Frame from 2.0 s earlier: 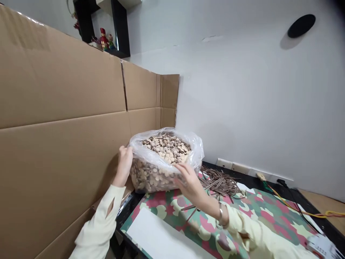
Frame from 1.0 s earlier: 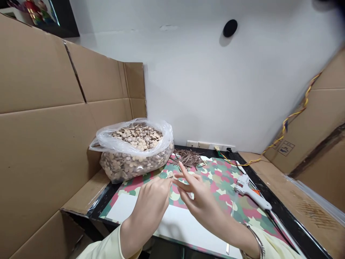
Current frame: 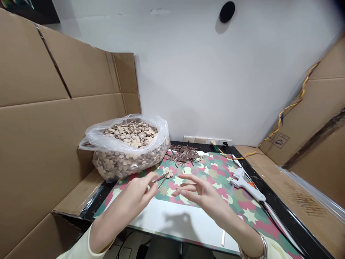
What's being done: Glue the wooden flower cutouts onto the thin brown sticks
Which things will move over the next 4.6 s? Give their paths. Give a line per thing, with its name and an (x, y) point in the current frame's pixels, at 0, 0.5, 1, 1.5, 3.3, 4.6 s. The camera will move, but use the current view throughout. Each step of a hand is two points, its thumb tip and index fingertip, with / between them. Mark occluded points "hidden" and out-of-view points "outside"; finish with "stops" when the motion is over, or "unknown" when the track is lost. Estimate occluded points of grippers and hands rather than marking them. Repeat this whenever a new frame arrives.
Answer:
left hand: (158, 183)/(159, 184) (174, 199)/(180, 210) (177, 203)/(180, 219) (177, 212)/(178, 224) unknown
right hand: (183, 189)/(178, 176) (182, 197)/(182, 201) (179, 202)/(182, 204) (175, 215)/(179, 217) (150, 166)/(146, 166) (190, 170)/(188, 174)

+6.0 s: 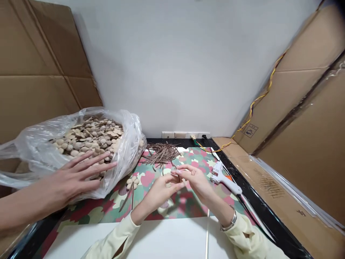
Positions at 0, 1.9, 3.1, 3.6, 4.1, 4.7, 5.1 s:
small bunch of thin brown sticks: (176, 173) (175, 199) (176, 201) (174, 199) (178, 197) (176, 198) (175, 198)
right hand: (178, 172)/(177, 170) (179, 182)/(180, 190) (181, 187)/(182, 192) (183, 182)/(187, 192) (181, 182)/(181, 187) (180, 182)/(181, 187) (181, 179)/(180, 186)

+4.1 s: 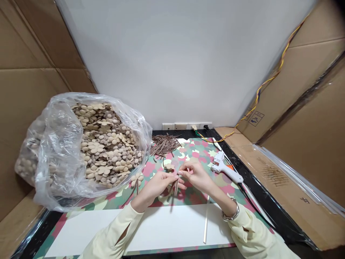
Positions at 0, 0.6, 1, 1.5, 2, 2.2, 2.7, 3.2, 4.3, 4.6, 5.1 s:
small bunch of thin brown sticks: (176, 186) (175, 187) (173, 186) (174, 187) (156, 171) (159, 170) (167, 167) (168, 179) (167, 181) (167, 181) (170, 185)
left hand: (180, 175)/(185, 186) (180, 176)/(183, 187) (178, 174)/(182, 186) (179, 175)/(184, 189) (162, 171)/(159, 184) (158, 174)/(157, 180) (165, 168)/(169, 162) (169, 169)/(172, 163) (173, 173)/(175, 170) (176, 176)/(179, 174) (176, 177)/(177, 188)
right hand: (179, 172)/(179, 176) (179, 171)/(179, 176) (180, 169)/(179, 175) (179, 173)/(178, 177) (175, 157)/(174, 161) (168, 149)/(168, 148) (171, 166)/(173, 168) (171, 172)/(172, 172) (173, 166)/(174, 172) (173, 168)/(174, 170) (172, 172)/(173, 178)

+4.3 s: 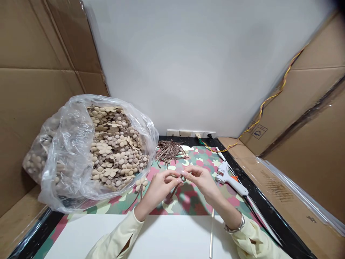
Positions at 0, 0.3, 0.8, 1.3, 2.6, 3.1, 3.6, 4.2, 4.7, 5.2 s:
small bunch of thin brown sticks: (176, 187) (176, 188) (179, 192) (179, 196) (185, 183) (183, 184) (180, 195) (180, 196) (188, 192) (182, 188)
left hand: (182, 179)/(183, 177) (185, 183)/(187, 181) (185, 184)/(185, 196) (186, 187)/(187, 199) (188, 188)/(184, 200) (189, 191)/(189, 191) (185, 182)/(186, 193) (185, 184)/(187, 195) (172, 167)/(169, 177) (177, 171)/(174, 171)
right hand: (182, 172)/(182, 179) (183, 175)/(182, 177) (182, 179)/(182, 185) (183, 182)/(185, 182) (186, 173)/(190, 177) (185, 177)/(189, 181) (186, 177)/(187, 183) (184, 179)/(186, 184) (192, 188)/(192, 191) (186, 177)/(183, 177)

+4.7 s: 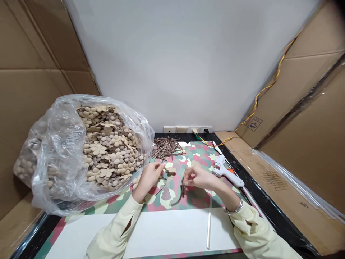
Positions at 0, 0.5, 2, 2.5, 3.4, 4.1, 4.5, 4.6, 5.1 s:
white hot glue gun: (225, 172) (225, 172) (219, 159) (198, 174) stops
wooden flower cutout: (171, 170) (170, 167) (163, 164) (164, 163) stops
small bunch of thin brown sticks: (183, 188) (178, 184) (174, 185) stops
left hand: (168, 163)/(165, 173) (173, 167)/(170, 168) (164, 162)/(164, 162) (165, 163)/(166, 165) stops
right hand: (188, 183)/(189, 186) (182, 172)/(180, 173) (210, 162)/(204, 164) (192, 183)/(198, 200) (191, 183)/(200, 200) (191, 183)/(201, 199) (191, 183)/(199, 198) (191, 183)/(199, 198) (193, 185)/(202, 200)

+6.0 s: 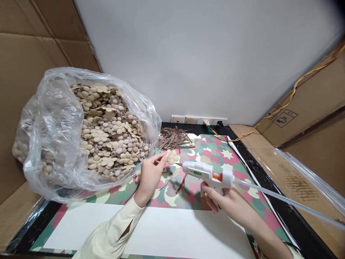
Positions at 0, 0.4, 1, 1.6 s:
left hand: (170, 154)/(170, 154) (173, 157)/(174, 158) stops

